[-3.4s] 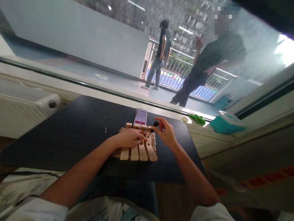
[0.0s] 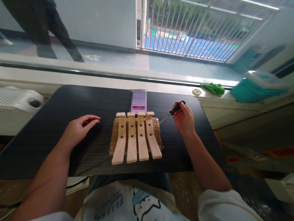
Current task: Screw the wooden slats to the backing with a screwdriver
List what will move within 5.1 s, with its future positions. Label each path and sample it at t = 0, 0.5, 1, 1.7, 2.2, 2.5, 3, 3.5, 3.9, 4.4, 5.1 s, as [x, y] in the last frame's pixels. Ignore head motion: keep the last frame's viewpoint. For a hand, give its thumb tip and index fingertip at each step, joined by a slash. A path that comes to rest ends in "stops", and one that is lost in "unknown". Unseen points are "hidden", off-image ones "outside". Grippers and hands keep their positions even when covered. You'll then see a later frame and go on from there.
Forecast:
black-handled screwdriver: [173, 112] [173, 112] [174, 111] [174, 112] [172, 112] [171, 112] [172, 112] [172, 112] [172, 112] [165, 121] [157, 124]
small metal screw: hidden [103, 126] [138, 128] hidden hidden hidden hidden [151, 132] [152, 132] [151, 132] hidden
left hand: [99, 121]/[99, 120] [105, 124]/[100, 120] [135, 128]/[138, 127] [144, 126]/[148, 127] [138, 125]/[142, 127] [139, 125]/[142, 127] [147, 129]/[153, 132] [150, 130]/[153, 134] [151, 131]/[153, 134] stops
right hand: [180, 101]/[177, 103] [181, 102]/[177, 103] [183, 102]/[177, 103] [182, 101]/[178, 103] [179, 101]/[175, 104] [178, 102]/[174, 104] [179, 102]/[175, 103] [180, 101]/[177, 103] [180, 102]/[176, 104] [173, 115]/[168, 113] [154, 124]/[155, 120]

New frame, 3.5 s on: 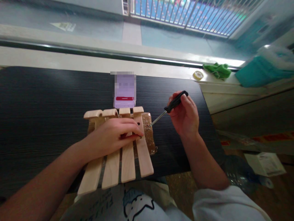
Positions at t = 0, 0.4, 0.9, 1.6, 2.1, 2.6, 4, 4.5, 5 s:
black-handled screwdriver: [169, 109] [168, 110] [158, 129] [144, 138] [143, 138] [142, 136] [145, 133] [142, 137] [142, 139]
right hand: [182, 93]/[175, 95] [181, 94]/[174, 96] [171, 122]/[163, 117] [140, 138]/[141, 131] [140, 140]/[139, 134] [138, 137]/[139, 132] [139, 133]/[140, 126] [134, 144]/[134, 135] [139, 140]/[141, 138]

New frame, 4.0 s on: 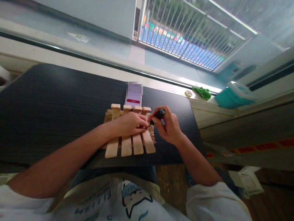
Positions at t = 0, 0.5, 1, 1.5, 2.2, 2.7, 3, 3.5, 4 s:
right hand: [151, 118]/[152, 115] [149, 123]/[149, 118] [152, 121]/[154, 119] [152, 123]/[155, 120] [151, 121]/[152, 116] [155, 119]/[152, 111] [158, 116]/[153, 104] [158, 121]/[156, 108] [157, 122]/[159, 109]

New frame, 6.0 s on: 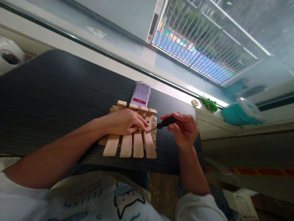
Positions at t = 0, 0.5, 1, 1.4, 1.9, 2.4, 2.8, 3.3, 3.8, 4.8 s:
right hand: [169, 125]/[174, 116] [166, 126]/[174, 117] [163, 128]/[175, 118] [172, 128]/[172, 118] [167, 128]/[173, 117] [166, 128]/[175, 117] [163, 128]/[175, 118] [160, 128]/[179, 119] [167, 128]/[174, 119] [167, 125]/[176, 118]

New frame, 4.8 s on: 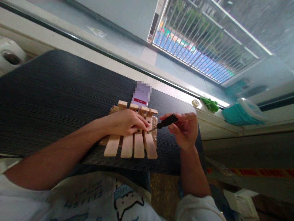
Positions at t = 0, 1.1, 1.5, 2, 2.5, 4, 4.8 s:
right hand: [168, 125]/[178, 118] [162, 125]/[179, 119] [163, 126]/[176, 118] [170, 126]/[176, 120] [173, 127]/[178, 124] [166, 125]/[181, 120] [171, 124]/[178, 118]

